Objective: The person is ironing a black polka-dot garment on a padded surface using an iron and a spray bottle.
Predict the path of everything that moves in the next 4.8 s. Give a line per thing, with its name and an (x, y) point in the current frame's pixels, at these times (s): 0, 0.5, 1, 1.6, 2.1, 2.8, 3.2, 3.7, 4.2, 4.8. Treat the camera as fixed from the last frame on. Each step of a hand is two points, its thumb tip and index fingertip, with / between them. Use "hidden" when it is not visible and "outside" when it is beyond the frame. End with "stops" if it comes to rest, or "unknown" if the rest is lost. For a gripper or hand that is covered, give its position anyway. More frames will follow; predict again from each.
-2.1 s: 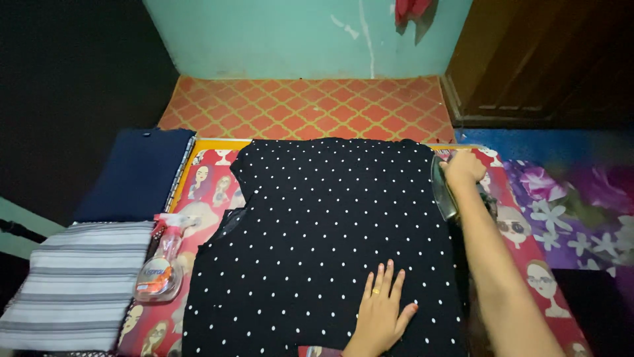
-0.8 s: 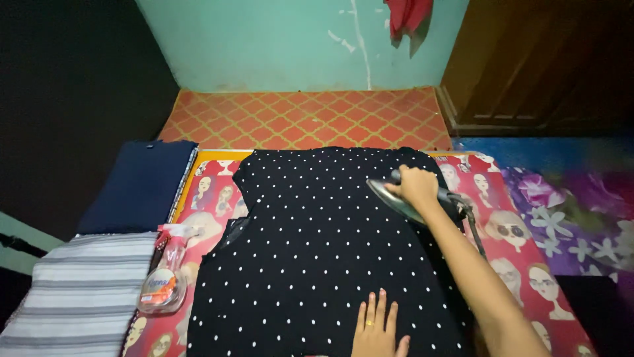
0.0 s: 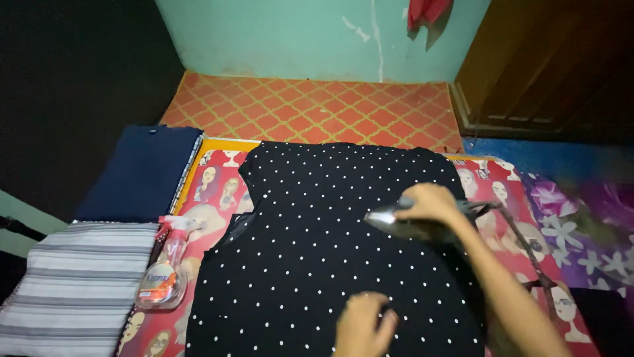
gray clothes iron: (416, 221) (364, 196) (427, 180) (384, 209) (297, 184) (282, 169) (295, 173) (285, 158) (303, 196) (430, 181)
left hand: (389, 313)/(383, 299) (347, 279)/(319, 255) (343, 281)/(318, 256) (276, 208)/(264, 193) (237, 197)/(232, 184) (239, 194)/(238, 179) (234, 171)/(233, 177) (230, 173)/(227, 177) (227, 173)/(221, 176) (223, 173)/(214, 177)
right hand: (395, 218)/(404, 202) (339, 184)/(356, 171) (402, 154)/(421, 147) (364, 211)/(370, 189) (268, 186)/(280, 168) (250, 163)/(264, 148) (263, 163)/(279, 154) (252, 148)/(262, 137) (273, 192)/(290, 178) (413, 160)/(436, 158)

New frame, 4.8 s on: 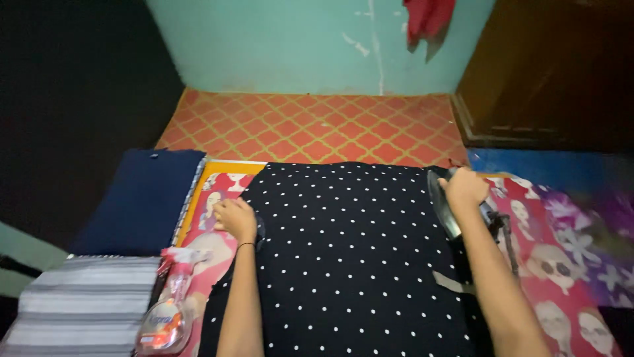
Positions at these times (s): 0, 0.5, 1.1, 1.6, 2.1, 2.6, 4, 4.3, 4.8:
gray clothes iron: (456, 203) (539, 238) (556, 224) (571, 223) stops
black polka-dot garment: (352, 263) (352, 263) (352, 263) (352, 263) (359, 268) (360, 304) (372, 321) (368, 301) (366, 296)
left hand: (240, 199)/(231, 203) (231, 193)/(225, 202) (229, 306)/(204, 297) (225, 330)/(204, 315) (222, 330)/(208, 332) outside (364, 235)/(360, 231) (447, 215)/(444, 207) (448, 205)/(447, 197)
right hand: (438, 182)/(462, 180) (527, 209)/(561, 217) (607, 230)/(595, 227) (588, 229)/outside (478, 312)/(500, 321) outside (467, 272)/(482, 262) (471, 273)/(486, 262) (469, 272)/(488, 259)

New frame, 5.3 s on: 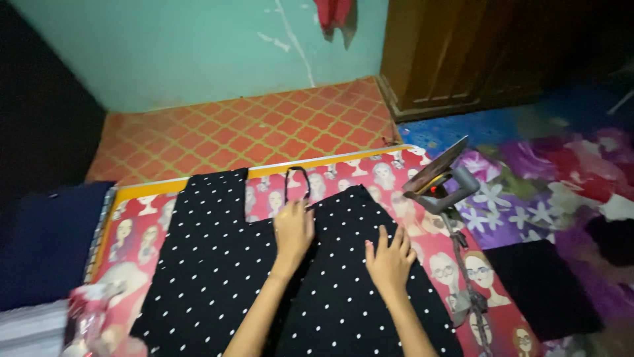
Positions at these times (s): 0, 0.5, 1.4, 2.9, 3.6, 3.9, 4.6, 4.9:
gray clothes iron: (441, 180) (441, 180) (441, 180) (441, 180) (441, 180) (441, 180) (382, 219) (354, 252)
clear spray bottle with pink trigger: (84, 327) (84, 327) (229, 336) (457, 356) outside outside outside outside
left hand: (309, 212)/(303, 203) (247, 250)/(240, 231) outside outside/(182, 353) outside outside (267, 291)/(246, 271) (288, 288)/(265, 267)
right hand: (369, 243)/(384, 226) (378, 243)/(393, 226) outside/(182, 315) (428, 269)/(428, 279) (295, 338)/(286, 296) (511, 193)/(533, 185) (362, 220)/(379, 207) (325, 244)/(342, 231)

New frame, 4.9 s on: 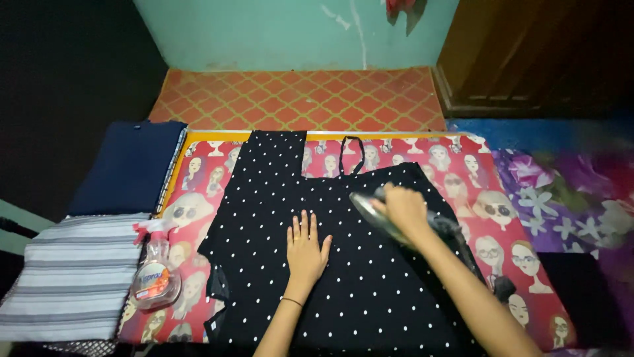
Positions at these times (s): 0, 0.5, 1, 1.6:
gray clothes iron: (396, 216) (430, 185) (443, 204) (439, 184)
right hand: (369, 204)/(387, 197) (412, 161)/(432, 160) (425, 181)/(446, 177) (421, 163)/(439, 162)

